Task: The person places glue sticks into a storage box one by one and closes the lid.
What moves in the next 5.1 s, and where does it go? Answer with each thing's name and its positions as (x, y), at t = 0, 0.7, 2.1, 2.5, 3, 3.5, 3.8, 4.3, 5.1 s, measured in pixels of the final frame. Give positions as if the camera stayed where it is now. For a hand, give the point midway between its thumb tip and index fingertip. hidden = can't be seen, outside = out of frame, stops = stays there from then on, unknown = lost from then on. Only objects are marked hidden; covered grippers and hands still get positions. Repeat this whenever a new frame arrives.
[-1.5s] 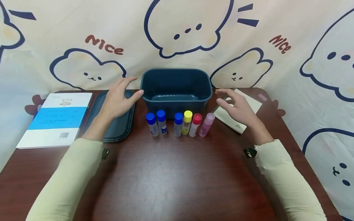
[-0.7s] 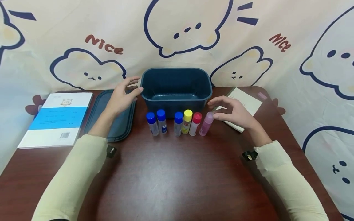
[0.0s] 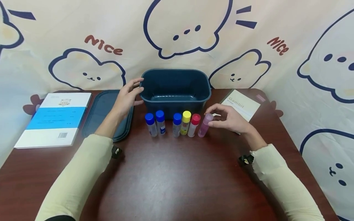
pink glue stick: (205, 125) (207, 122) (219, 95) (221, 91) (221, 82) (215, 79) (211, 80) (203, 81) (194, 83)
right hand: (204, 118) (207, 113) (222, 80) (227, 73) (231, 66) (224, 67) (219, 67) (209, 68) (194, 70)

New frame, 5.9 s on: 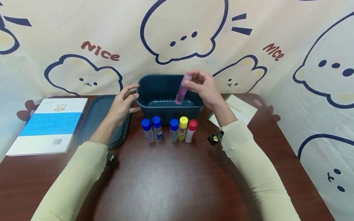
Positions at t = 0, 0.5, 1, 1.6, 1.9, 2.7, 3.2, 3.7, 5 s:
right hand: (182, 77) (180, 77) (177, 78) (177, 81) (177, 83) (178, 85) (179, 82) (180, 77) (190, 81)

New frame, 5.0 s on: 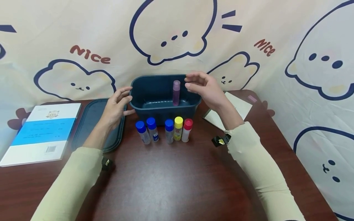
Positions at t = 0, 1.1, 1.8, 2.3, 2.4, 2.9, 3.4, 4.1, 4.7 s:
red-capped glue stick: (187, 130) (187, 130) (187, 130) (188, 129) (188, 128) (191, 121) (191, 106) (186, 88) (181, 90)
right hand: (182, 80) (188, 108) (182, 125) (182, 123) (183, 122) (187, 113) (188, 95) (190, 77) (179, 79)

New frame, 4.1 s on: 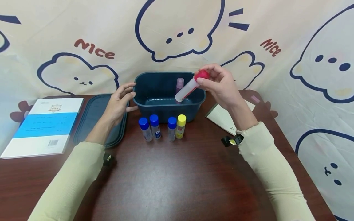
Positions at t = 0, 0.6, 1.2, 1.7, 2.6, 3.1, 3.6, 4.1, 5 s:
red-capped glue stick: (191, 87) (186, 89) (183, 90) (181, 92) stops
right hand: (196, 75) (184, 77) (178, 78) (174, 82) (172, 88) (173, 84) (176, 79) (179, 83) (181, 103)

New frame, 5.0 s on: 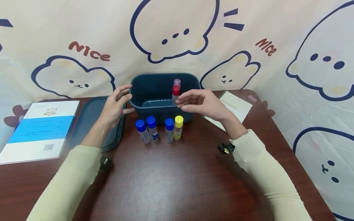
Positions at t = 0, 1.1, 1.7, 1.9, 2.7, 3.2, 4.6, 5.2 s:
yellow-capped glue stick: (178, 128) (178, 127) (184, 119) (184, 114) (182, 96) (183, 90) (181, 98) (181, 99)
right hand: (177, 104) (174, 120) (180, 108) (182, 102) (190, 83) (190, 78) (175, 95) (175, 97)

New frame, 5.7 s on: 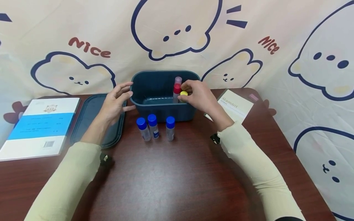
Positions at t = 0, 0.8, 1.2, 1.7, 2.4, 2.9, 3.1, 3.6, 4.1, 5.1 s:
blue-capped clear glue stick: (144, 129) (144, 129) (144, 129) (144, 129) (144, 129) (143, 129) (140, 127) (133, 119) (127, 109) (134, 93)
left hand: (129, 86) (125, 88) (123, 95) (129, 109) (138, 122) (138, 122) (134, 120) (123, 110) (112, 101) (115, 86)
right hand: (175, 92) (187, 79) (192, 76) (193, 76) stops

